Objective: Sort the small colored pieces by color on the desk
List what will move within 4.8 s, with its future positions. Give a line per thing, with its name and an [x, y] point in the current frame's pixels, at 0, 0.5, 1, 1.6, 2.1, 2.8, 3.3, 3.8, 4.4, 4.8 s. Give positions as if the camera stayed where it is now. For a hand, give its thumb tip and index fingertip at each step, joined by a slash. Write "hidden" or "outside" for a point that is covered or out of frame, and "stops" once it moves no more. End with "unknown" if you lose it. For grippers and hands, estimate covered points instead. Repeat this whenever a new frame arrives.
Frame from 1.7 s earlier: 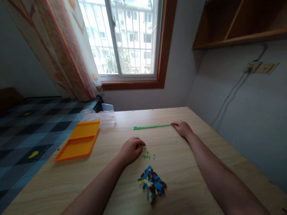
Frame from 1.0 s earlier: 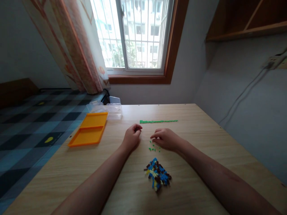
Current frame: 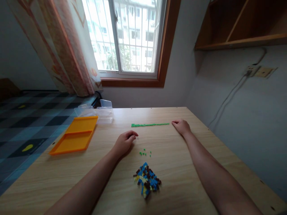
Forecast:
small green piece: hidden hidden hidden hidden hidden hidden hidden [132, 163] [129, 164] [142, 143]
left hand: [135, 137]/[137, 137] [135, 137]/[137, 138] [135, 137]/[138, 138] [135, 138]/[138, 138] [138, 145]/[140, 146] [139, 153]/[141, 153] [137, 152]/[139, 153] [137, 147]/[139, 147] [137, 146]/[139, 147] [138, 145]/[140, 145]
right hand: [172, 123]/[172, 123] [174, 124]/[171, 124] [173, 124]/[170, 123] [173, 124]/[170, 124] [171, 124]/[168, 123] [148, 150]/[144, 151] [146, 151]/[143, 153] [143, 156]/[140, 158] [141, 159]/[138, 162] [148, 141]/[146, 142]

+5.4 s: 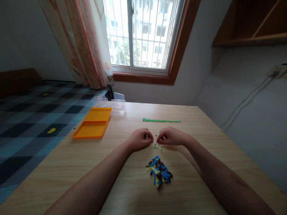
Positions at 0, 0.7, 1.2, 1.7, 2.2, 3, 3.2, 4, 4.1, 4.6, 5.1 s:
small green piece: [157, 148] [156, 146] [160, 138] [162, 139] [160, 136] [167, 124] [182, 119] stops
small green piece: hidden hidden [156, 140] [152, 137] [152, 137] [150, 137] hidden hidden hidden hidden [151, 135]
left hand: [151, 141]/[153, 141] [155, 144]/[157, 145] [153, 140]/[157, 141] [146, 130]/[150, 129] [149, 136]/[153, 136] [149, 136]/[151, 138] stops
right hand: [161, 143]/[157, 144] [160, 147]/[157, 150] [163, 138]/[160, 140] [164, 138]/[161, 139] [162, 137]/[159, 137] [169, 125]/[167, 125] [182, 119]/[181, 119] stops

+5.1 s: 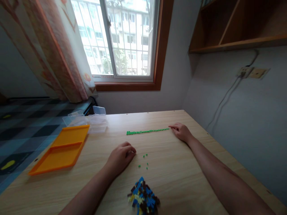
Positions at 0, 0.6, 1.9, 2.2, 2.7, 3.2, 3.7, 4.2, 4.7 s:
small green piece: [136, 153] [136, 154] [170, 129] stops
left hand: [134, 152]/[135, 154] [130, 154]/[137, 155] [128, 148]/[134, 146] [128, 148]/[134, 146] [128, 148]/[133, 147] [128, 148]/[133, 147] [128, 148]/[134, 147] [132, 155]/[139, 154] [141, 160]/[146, 159]
right hand: [172, 128]/[168, 127] [150, 147]/[145, 146] [172, 129]/[170, 130] [172, 129]/[170, 129] [171, 130]/[170, 130] [173, 129]/[170, 130] [172, 129]/[169, 129] [166, 134]/[162, 133] [150, 156]/[146, 157]

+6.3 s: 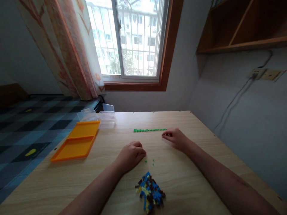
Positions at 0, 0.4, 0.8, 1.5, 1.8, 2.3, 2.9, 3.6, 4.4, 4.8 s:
small green piece: [162, 136] [178, 128] [177, 128] [177, 128] [176, 129] [176, 129] [176, 129] [176, 129] hidden hidden
small green piece: hidden hidden hidden hidden [146, 153] [146, 154] [150, 154] [152, 152] [178, 128] [178, 128]
left hand: [144, 154]/[146, 157] [142, 154]/[145, 155] [142, 154]/[145, 155] [143, 154]/[145, 155] [143, 155]/[146, 153] [138, 155]/[146, 156] [138, 151]/[144, 154] stops
right hand: [164, 137]/[162, 137] [179, 128]/[178, 128] [179, 128]/[177, 128] [178, 128]/[176, 128] [179, 127]/[176, 127] [154, 152]/[150, 154] [153, 154]/[151, 156] [154, 154]/[151, 154] [179, 128]/[178, 127] [180, 128]/[178, 129]

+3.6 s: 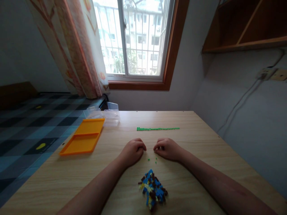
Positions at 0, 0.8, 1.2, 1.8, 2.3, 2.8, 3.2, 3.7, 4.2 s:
small green piece: [154, 150] [181, 128] stops
left hand: [141, 149]/[146, 152] [140, 148]/[145, 151] [140, 148]/[145, 151] [140, 148]/[146, 151] [140, 148]/[146, 151] [147, 158]/[149, 157] [147, 161]/[149, 159] [148, 160]/[149, 160] [148, 153]/[148, 155]
right hand: [157, 152]/[154, 152] [182, 128]/[181, 127] [183, 128]/[181, 128] [182, 128]/[180, 128] [182, 128]/[180, 128] [180, 132]/[178, 132] [158, 151]/[157, 150] [157, 157]/[155, 158] [160, 159]/[156, 160]

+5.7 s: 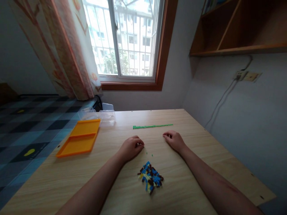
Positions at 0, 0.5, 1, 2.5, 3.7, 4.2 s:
small green piece: [164, 136] [175, 124] stops
left hand: [142, 146]/[144, 147] [143, 144]/[144, 147] [143, 144]/[143, 147] [138, 147]/[145, 149] [136, 144]/[141, 146] [135, 144]/[141, 146]
right hand: [165, 136]/[163, 136] [176, 124]/[175, 125] [177, 124]/[175, 124] [157, 135]/[154, 136] [177, 123]/[176, 124] [176, 124]/[175, 124]

